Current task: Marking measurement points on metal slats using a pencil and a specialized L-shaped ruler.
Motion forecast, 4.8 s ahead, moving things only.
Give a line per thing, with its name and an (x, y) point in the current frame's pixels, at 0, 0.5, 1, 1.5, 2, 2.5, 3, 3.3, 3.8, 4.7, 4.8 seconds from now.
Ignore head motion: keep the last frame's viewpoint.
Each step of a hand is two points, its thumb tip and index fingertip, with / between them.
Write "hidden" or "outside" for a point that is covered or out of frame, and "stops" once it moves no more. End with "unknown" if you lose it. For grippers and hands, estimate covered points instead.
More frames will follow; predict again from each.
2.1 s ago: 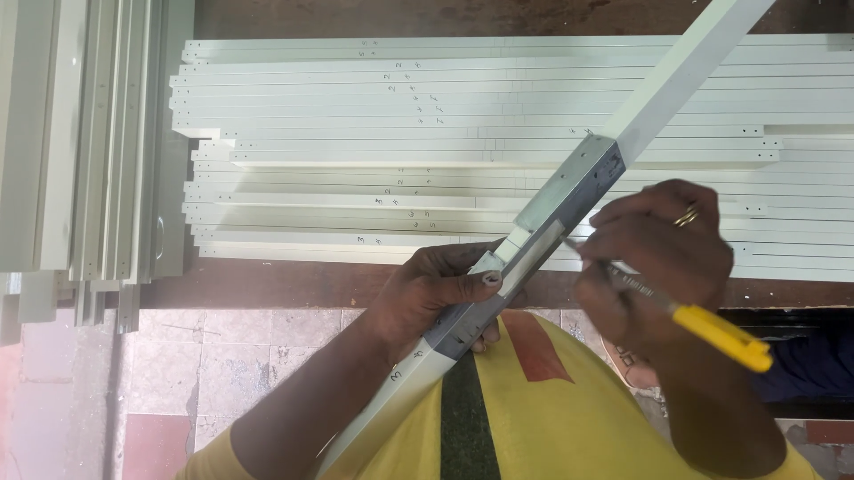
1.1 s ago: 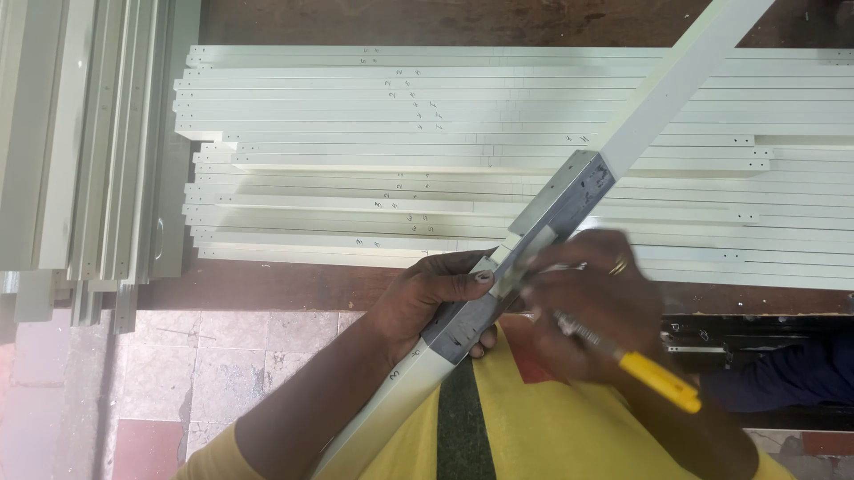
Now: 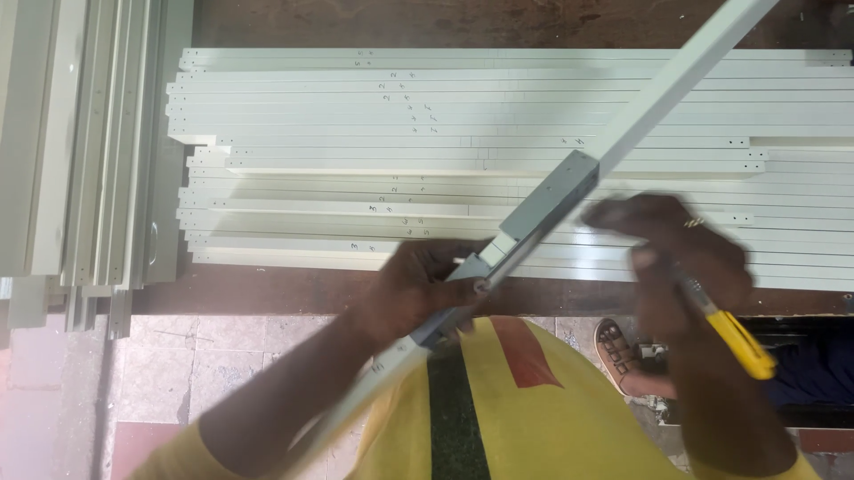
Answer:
yellow-capped pen: (707, 307) (585, 252) (571, 261) (508, 234) (529, 256) (568, 281) (568, 283) (567, 283) (647, 312) (593, 354) (596, 356)
L-shaped metal marking ruler: (507, 249) (430, 241) (398, 229) (462, 219) (462, 239) (482, 270) (476, 275) (476, 277) (502, 276) stops
white metal slat: (512, 245) (464, 235) (465, 244) (458, 240) stops
white metal slat: (480, 211) (480, 211) (480, 211) (467, 224) (479, 243) (499, 269) (484, 277) (478, 279) (492, 260) stops
left hand: (478, 285)/(495, 260) (400, 247)/(403, 233) (372, 245)/(368, 233) (412, 239)/(396, 193) (430, 251)/(436, 190) (469, 303)/(499, 247) (460, 311)/(492, 254) (458, 312)/(489, 266) (489, 318)/(505, 249) (490, 316)/(496, 244) (489, 321)/(498, 252)
right hand: (614, 252)/(612, 241) (558, 242)/(563, 226) (545, 248)/(546, 228) (493, 229)/(485, 209) (505, 244)/(491, 220) (522, 274)/(509, 243) (517, 277)/(509, 248) (515, 280)/(507, 249) (559, 281)/(549, 267) (534, 299)/(534, 299) (533, 304)/(539, 306)

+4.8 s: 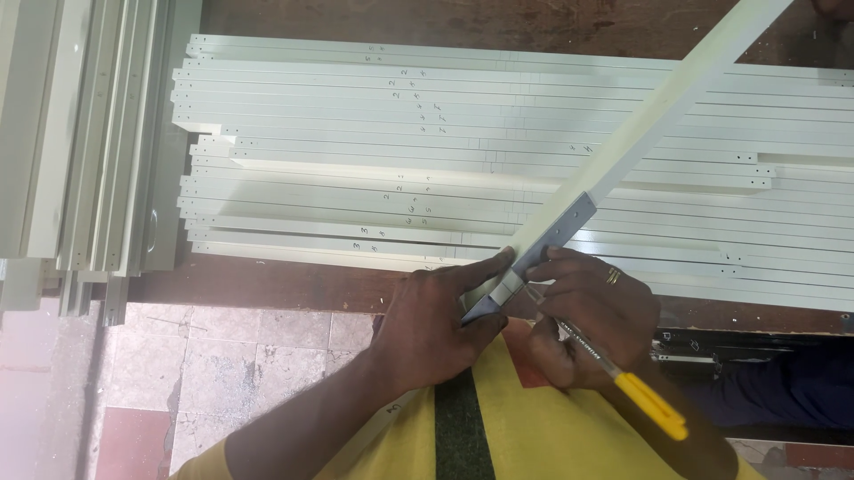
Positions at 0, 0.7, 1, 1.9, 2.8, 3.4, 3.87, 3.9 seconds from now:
yellow-capped pen: (604, 363) (608, 348) (608, 350) (619, 329) (615, 317) (609, 338) (625, 329) (631, 325)
L-shaped metal marking ruler: (507, 284) (506, 283) (505, 284) (501, 254) (500, 254) (497, 261) stops
left hand: (495, 323)/(506, 254) (500, 319)/(508, 251) (494, 318)/(503, 250) (477, 276)/(499, 246) (483, 280)/(508, 247) (482, 284)/(510, 250) stops
right hand: (542, 308)/(548, 310) (527, 318)/(530, 314) (535, 319)/(532, 319) (540, 307)/(541, 301) (542, 288)/(546, 292) (530, 310)/(529, 305) (554, 281)/(550, 288) (560, 268)/(558, 278)

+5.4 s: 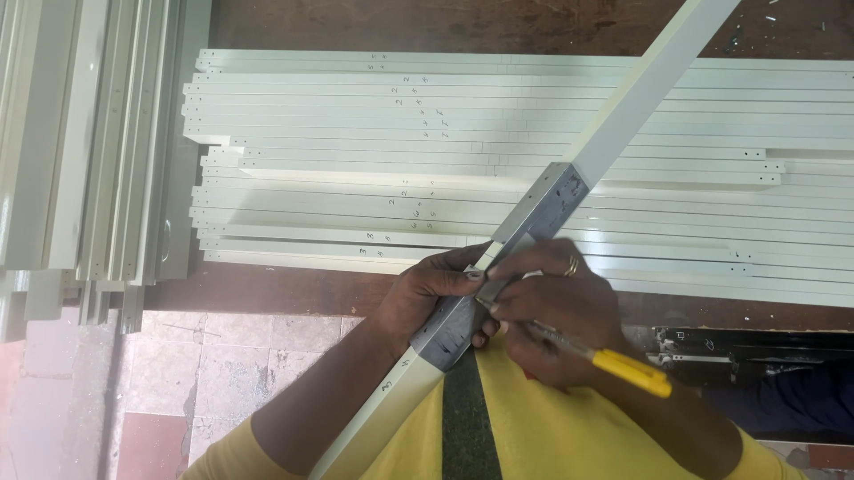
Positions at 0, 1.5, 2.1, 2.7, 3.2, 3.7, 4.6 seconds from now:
yellow-capped pen: (584, 352) (620, 294) (638, 269) (579, 253) (567, 257) (516, 288) (561, 65)
L-shaped metal marking ruler: (500, 267) (496, 268) (473, 267) (376, 223) (387, 241) (423, 260) (404, 263)
white metal slat: (460, 240) (460, 240) (460, 240) (460, 240) (458, 258) hidden hidden
white metal slat: (507, 257) (504, 260) (480, 261) (475, 232) (466, 240) hidden hidden
bunch of three long white slats: hidden hidden hidden hidden hidden (474, 265) (512, 59)
left hand: (478, 277)/(510, 257) (476, 276)/(507, 257) (466, 301)/(472, 244) (361, 241)/(352, 226) (375, 255)/(360, 242) (413, 275)/(396, 262) (395, 280)/(381, 262)
right hand: (509, 318)/(508, 319) (555, 253)/(553, 253) (579, 228)/(584, 207) (549, 241)/(553, 226) (534, 260)/(541, 238) (493, 294)/(491, 242) (526, 92)/(540, 32)

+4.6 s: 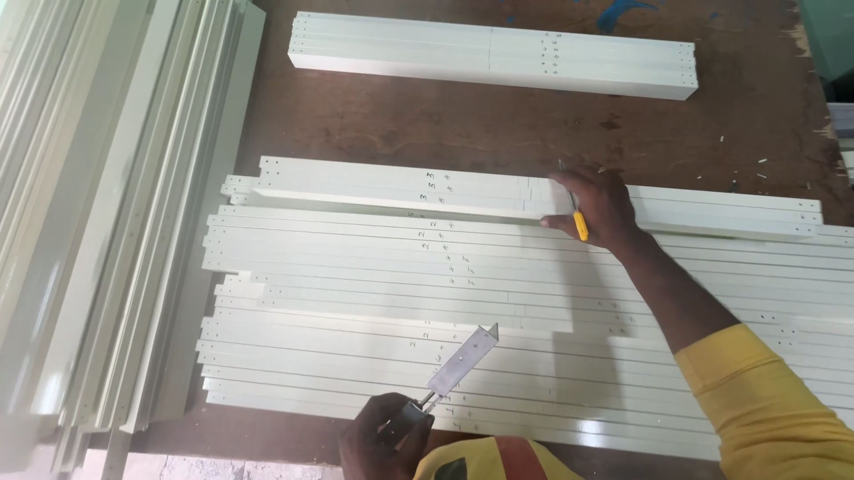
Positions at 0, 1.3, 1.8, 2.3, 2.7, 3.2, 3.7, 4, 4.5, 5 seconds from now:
yellow-capped pen: (575, 207) (575, 198) (517, 35) (561, 107) (534, 249) (527, 373) (654, 384) (664, 371) (568, 308) (602, 304)
L-shaped metal marking ruler: (431, 397) hidden hidden (455, 342) (436, 389) (458, 346) (609, 312) (633, 313) (510, 300) (539, 308)
bunch of three long white slats: (527, 196) hidden hidden hidden hidden (498, 309) stops
bundle of short white slats: (491, 56) (491, 56) (493, 38) (498, 106) (448, 257) (510, 253) stops
white metal slat: hidden hidden hidden hidden hidden hidden (499, 280) (509, 274) (524, 298) (536, 298)
right hand: (543, 228)/(554, 179) (543, 199)/(548, 170) (505, 93)/(502, 12) (549, 159)/(538, 88) (530, 293)/(502, 220) (489, 377)/(484, 333) (626, 351)/(601, 332) (640, 355)/(649, 316) (539, 317)/(538, 278) (565, 315)/(579, 282)

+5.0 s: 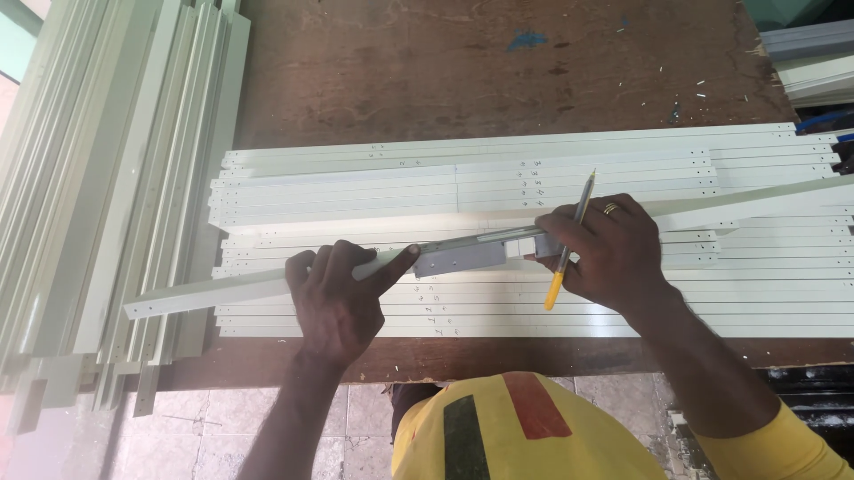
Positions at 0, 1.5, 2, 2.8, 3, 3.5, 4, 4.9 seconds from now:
yellow-capped pen: (571, 240) (662, 355) (631, 364) (617, 358) (622, 356) (607, 353) (581, 344) (603, 356)
L-shaped metal marking ruler: (507, 248) (535, 300) (531, 307) (529, 307) (526, 307) (532, 294) (529, 297) (524, 310)
white metal slat: (507, 241) (545, 281) (543, 285) (537, 287) (534, 289) (537, 286) (532, 285) (530, 298)
left hand: (363, 261)/(412, 246) (505, 329)/(508, 333) (508, 331)/(509, 336) (507, 330)/(507, 341) (504, 331)/(505, 342) (514, 358)/(477, 296) (514, 363)/(471, 289) (508, 363)/(468, 293)
right hand: (537, 255)/(547, 221) (664, 345)/(607, 282) (562, 316)/(571, 316) (543, 333)/(546, 328) (550, 336)/(553, 334) (529, 339)/(524, 324) (510, 339)/(510, 333) (549, 298)/(545, 295)

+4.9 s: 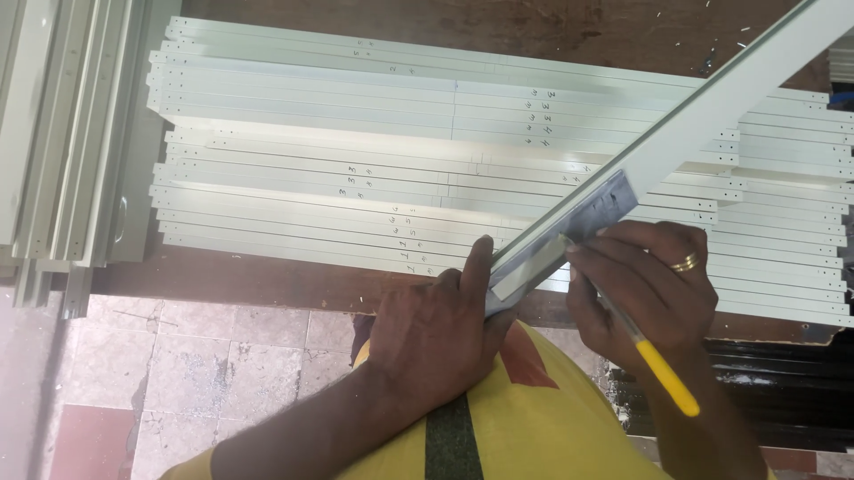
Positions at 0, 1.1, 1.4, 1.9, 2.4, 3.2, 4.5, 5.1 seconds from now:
yellow-capped pen: (631, 329) (616, 355) (671, 299) (591, 276) (580, 239) (574, 294) (607, 238) (607, 240)
L-shaped metal marking ruler: (536, 263) (539, 257) (519, 274) (460, 236) (436, 182) (450, 186) (534, 202) (506, 216)
white metal slat: (547, 251) (544, 244) (528, 274) (470, 239) (473, 208) (472, 262) stops
white metal slat: (478, 168) (478, 168) (478, 168) (478, 168) (478, 168) (478, 168) (460, 156) (510, 211)
left hand: (510, 319)/(473, 236) (509, 322)/(477, 244) (485, 328)/(487, 263) (425, 250)/(435, 228) (411, 215)/(409, 184) (451, 237)/(446, 209) (382, 157)/(374, 143) (457, 252)/(457, 168)
right hand: (576, 255)/(574, 252) (542, 283)/(535, 276) (637, 237)/(625, 229) (559, 252)/(566, 236) (551, 226)/(558, 206) (533, 276)/(547, 248) (572, 208)/(586, 172) (575, 213)/(576, 182)

